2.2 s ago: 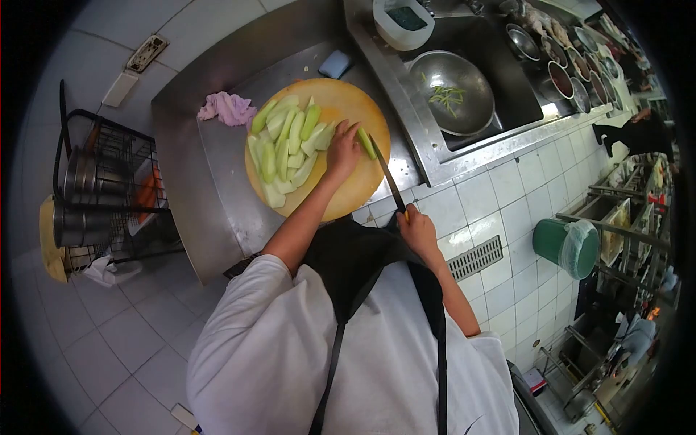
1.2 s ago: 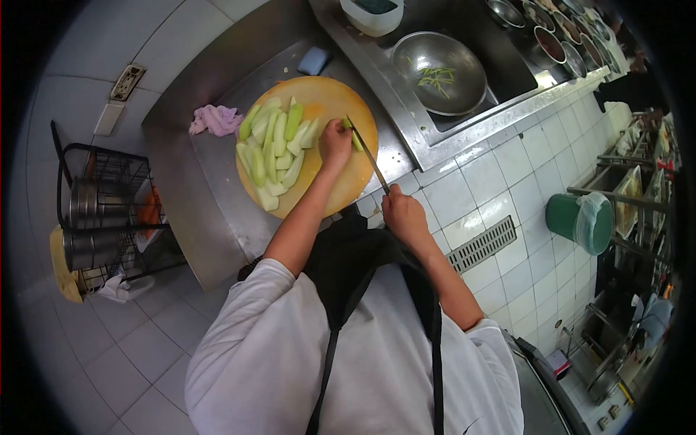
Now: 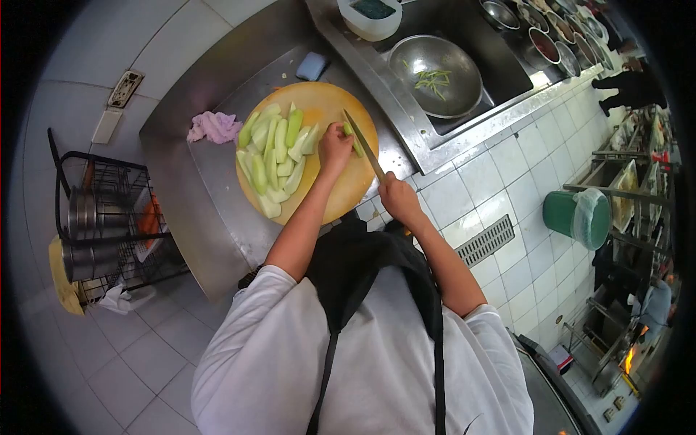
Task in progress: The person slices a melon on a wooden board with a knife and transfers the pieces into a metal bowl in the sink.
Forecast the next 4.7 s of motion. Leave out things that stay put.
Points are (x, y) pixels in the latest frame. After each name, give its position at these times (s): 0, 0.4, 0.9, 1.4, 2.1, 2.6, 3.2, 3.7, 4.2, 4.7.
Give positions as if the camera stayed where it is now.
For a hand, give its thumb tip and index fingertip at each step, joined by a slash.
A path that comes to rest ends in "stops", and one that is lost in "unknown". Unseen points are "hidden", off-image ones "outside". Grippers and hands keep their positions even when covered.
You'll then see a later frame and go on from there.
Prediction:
kitchen knife with yellow handle: (373, 160) (370, 156) (370, 159) (369, 160) (363, 155) (364, 157) (368, 162) (364, 161) (365, 160) (368, 175)
left hand: (351, 137)/(344, 129) (352, 137)/(344, 128) (351, 137)/(343, 129) (349, 135)/(345, 131) (350, 135)/(344, 130) (354, 137)/(344, 121) (338, 140)/(344, 135) (348, 147)/(346, 148) stops
right hand: (383, 184)/(390, 184) (383, 184)/(390, 183) (383, 187)/(390, 186) (380, 189)/(387, 187) (370, 180)/(378, 179) (369, 181)/(378, 180) (376, 185)/(384, 185) (373, 187)/(380, 186) (373, 184)/(379, 184) (378, 203)/(384, 202)

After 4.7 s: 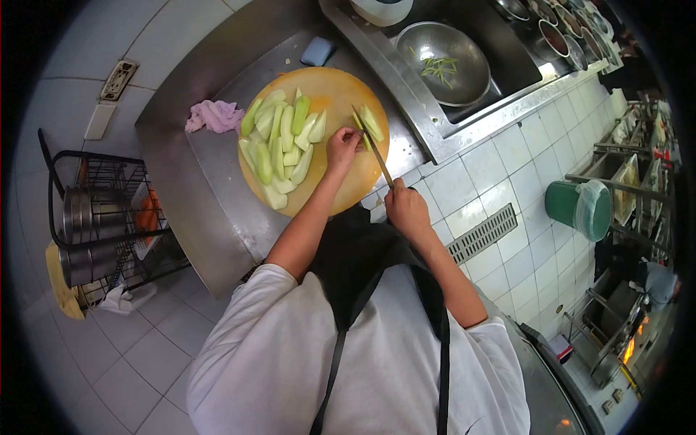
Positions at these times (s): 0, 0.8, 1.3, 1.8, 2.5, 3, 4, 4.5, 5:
kitchen knife with yellow handle: (382, 164) (379, 164) (379, 163) (375, 155) (371, 146) (375, 156) (423, 211) (433, 202) (419, 177)
green peeled melon piece: (362, 132) (362, 132) (362, 132) (361, 133) (361, 131) (361, 130) (356, 125) (361, 141) (363, 146)
left hand: (359, 131)/(360, 133) (360, 132)/(360, 133) (360, 131)/(359, 133) (360, 132)/(360, 133) (362, 131)/(359, 133) (361, 131)/(358, 132) (366, 135)/(349, 123) (355, 141)/(361, 127) (375, 122)/(364, 112)
right hand: (392, 193)/(397, 193) (390, 194)/(396, 193) (389, 196)/(396, 194) (383, 185)/(389, 185) (379, 173)/(386, 173) (384, 187)/(391, 187) (440, 242)/(445, 243) (448, 236)/(452, 237) (427, 209)/(434, 211)

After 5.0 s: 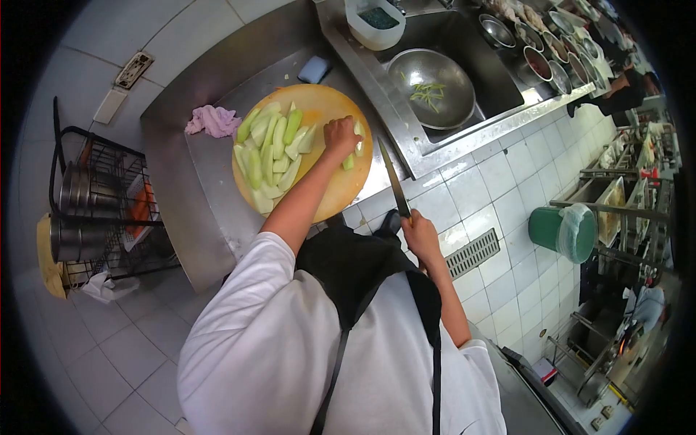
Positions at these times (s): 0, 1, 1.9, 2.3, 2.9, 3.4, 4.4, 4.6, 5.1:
kitchen knife with yellow handle: (397, 189) (384, 167) (379, 162) (378, 164) (377, 164) (379, 164) (377, 170) stops
left hand: (360, 138)/(351, 128) (355, 136)/(357, 128) (355, 136)/(355, 130) (352, 138)/(352, 133) (351, 140)/(351, 138) (354, 143)/(353, 141) (355, 148)/(355, 148) stops
right hand: (403, 219)/(411, 222) (393, 192)/(400, 192) (391, 182)/(395, 182) (389, 187)/(394, 186) (387, 185)/(392, 184) (387, 182)/(392, 181) (388, 190)/(394, 188) stops

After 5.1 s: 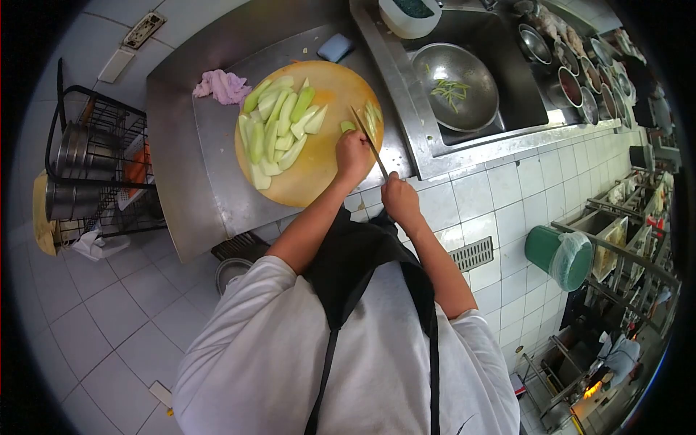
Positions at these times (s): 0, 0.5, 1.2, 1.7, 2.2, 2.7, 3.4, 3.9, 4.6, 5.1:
kitchen knife with yellow handle: (380, 162) (379, 147) (375, 171) (371, 156) (373, 162) (372, 160) (369, 153) (371, 159) (371, 163) (376, 156)
green peeled melon piece: (348, 129) (351, 139) (354, 141) (354, 139) (354, 141) stops
left hand: (365, 141)/(365, 140) (343, 130)/(341, 124) (350, 141)/(350, 128) (349, 140)/(350, 128) (349, 139)/(347, 127) (348, 139)/(345, 127) (348, 139)/(344, 130) (348, 140)/(344, 133) (346, 143)/(345, 139) (346, 144)/(346, 142)
right hand: (387, 184)/(393, 184) (384, 169)/(390, 170) (383, 198)/(390, 200) (380, 182)/(385, 182) (385, 190)/(390, 189) (384, 186)/(391, 185) (379, 174)/(385, 175) (385, 184)/(390, 183) (386, 187)/(390, 188) (386, 177)/(392, 177)

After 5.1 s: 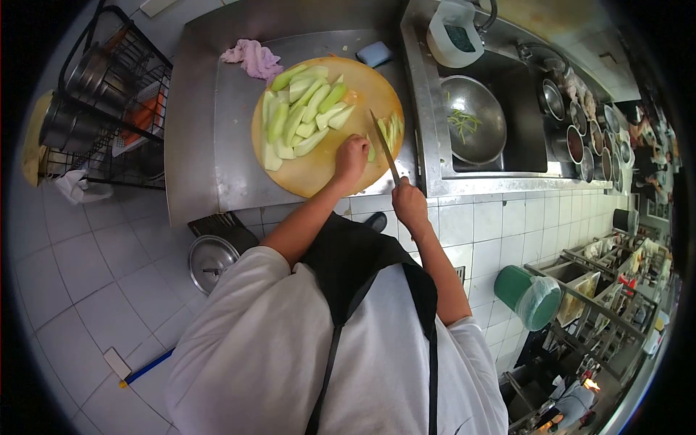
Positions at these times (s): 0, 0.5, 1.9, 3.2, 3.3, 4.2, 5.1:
kitchen knife with yellow handle: (391, 165) (386, 177) (382, 180) (388, 175) (388, 176) (374, 176) (403, 170)
left hand: (366, 147)/(366, 145) (366, 148)/(365, 145) (365, 156)/(363, 155) (364, 153)/(363, 146) (365, 149)/(363, 144) (357, 132)/(366, 134) (396, 137)/(377, 121)
right hand: (397, 187)/(402, 189) (393, 201)/(397, 201) (391, 205)/(395, 205) (392, 197)/(398, 197) (392, 195)/(398, 197) (379, 195)/(377, 202) (404, 192)/(410, 192)

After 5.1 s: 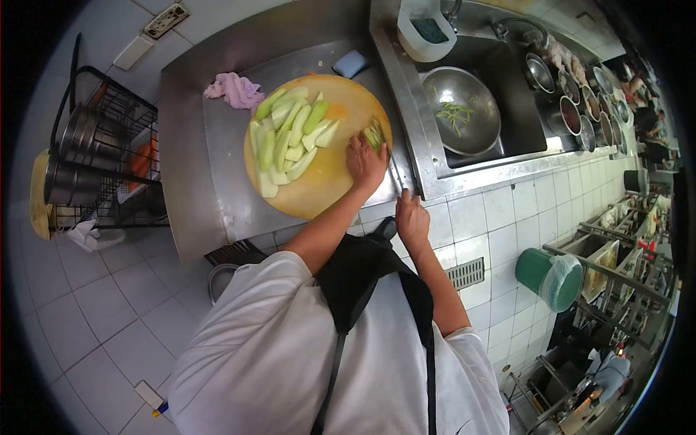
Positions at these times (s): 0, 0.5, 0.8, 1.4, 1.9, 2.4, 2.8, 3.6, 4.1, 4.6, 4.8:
kitchen knife with yellow handle: (396, 177) (382, 186) (366, 179) (446, 143) (501, 157) (405, 178) (393, 155) (383, 193) (356, 193) (414, 177) (470, 170)
bunch of thin melon strips: (374, 138) (367, 134) (350, 130) (433, 76) (459, 113) stops
small handful of melon strips: hidden hidden hidden hidden hidden hidden hidden (357, 156) (346, 157) (413, 110) (460, 91)
left hand: (383, 145)/(361, 133) (376, 137)/(363, 128) (354, 131)/(345, 123) (448, 77)/(438, 69) (436, 71)/(440, 76) (341, 160)/(335, 153) (356, 138)/(358, 129) (358, 154)/(361, 147) (347, 168)/(344, 153) (413, 121)/(411, 106) (459, 91)/(453, 83)
right hand: (401, 199)/(406, 198) (385, 198)/(386, 201) (367, 195)/(366, 197) (441, 157)/(445, 159) (500, 164)/(494, 171) (415, 197)/(412, 201) (403, 178)/(408, 173) (390, 215)/(387, 212) (364, 216)/(361, 214) (415, 191)/(414, 187) (467, 184)/(465, 182)

